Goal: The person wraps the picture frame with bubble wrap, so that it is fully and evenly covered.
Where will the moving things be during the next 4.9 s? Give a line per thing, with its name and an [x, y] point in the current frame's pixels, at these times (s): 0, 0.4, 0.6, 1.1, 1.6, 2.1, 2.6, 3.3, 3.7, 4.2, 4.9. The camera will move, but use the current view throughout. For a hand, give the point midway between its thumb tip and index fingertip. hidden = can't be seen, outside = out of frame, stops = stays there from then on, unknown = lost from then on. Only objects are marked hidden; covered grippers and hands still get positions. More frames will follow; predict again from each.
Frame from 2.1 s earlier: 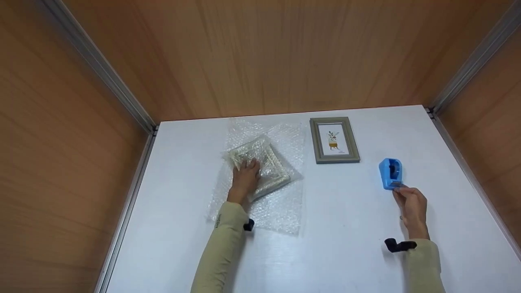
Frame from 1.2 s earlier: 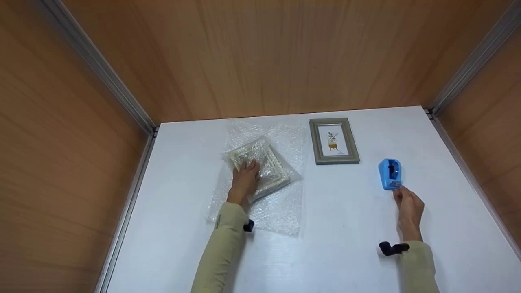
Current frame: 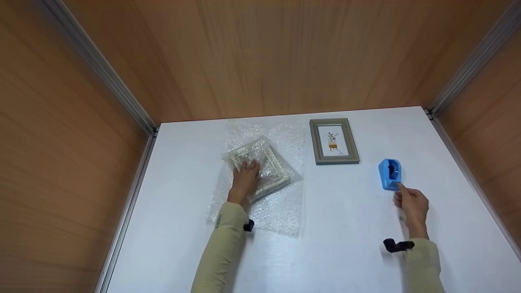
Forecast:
piece of clear tape: hidden hidden hidden hidden hidden hidden [387, 185] [332, 163] [304, 157] [275, 163] hidden
right hand: [397, 186] [393, 187] [392, 188] [391, 187] [391, 188] [392, 192] [383, 184] [330, 159] [301, 152] [273, 158] [261, 159]

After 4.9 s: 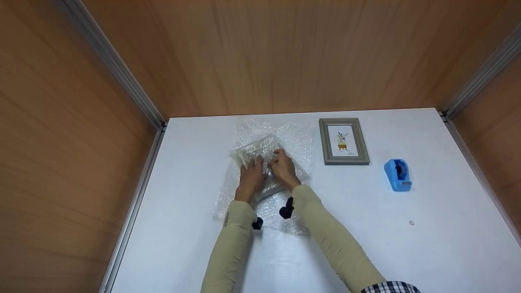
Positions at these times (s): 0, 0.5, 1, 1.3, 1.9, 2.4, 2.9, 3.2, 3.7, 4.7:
right hand: [269, 157] [271, 156] [271, 156] [271, 157] [267, 167] [267, 168] [267, 170] [267, 170] [268, 173] [274, 164]

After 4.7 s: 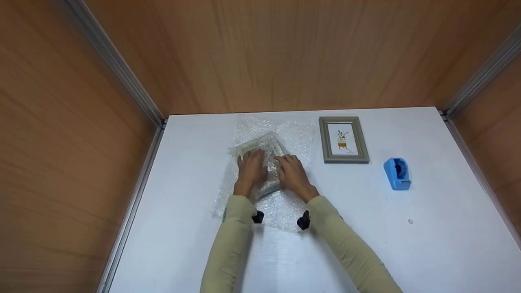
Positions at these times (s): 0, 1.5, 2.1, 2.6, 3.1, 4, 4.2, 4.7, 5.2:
bubble-wrapped picture frame: [265, 165] [265, 165] [265, 165] [266, 166] [266, 166] [264, 164] [264, 163] [273, 160] [291, 165]
left hand: [260, 159] [238, 157] [237, 166] [238, 167] [239, 167] [239, 165] [240, 163] [247, 160] [262, 163]
right hand: [274, 162] [286, 157] [287, 157] [288, 158] [286, 159] [282, 158] [283, 156] [293, 153] [310, 158]

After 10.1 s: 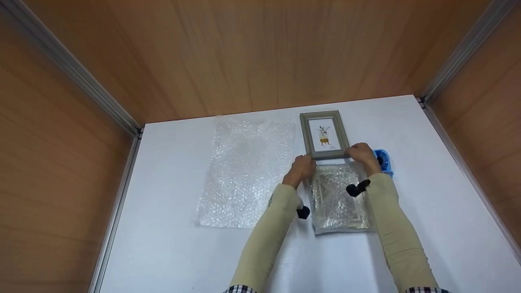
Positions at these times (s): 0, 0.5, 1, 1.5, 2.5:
gray picture frame with plant print: [325, 135] [324, 133] [324, 133] [325, 132] [308, 129]
left hand: [310, 160] [302, 149] [301, 145] [301, 143] [285, 149]
right hand: [344, 152] [346, 146] [345, 143] [346, 142] [333, 140]

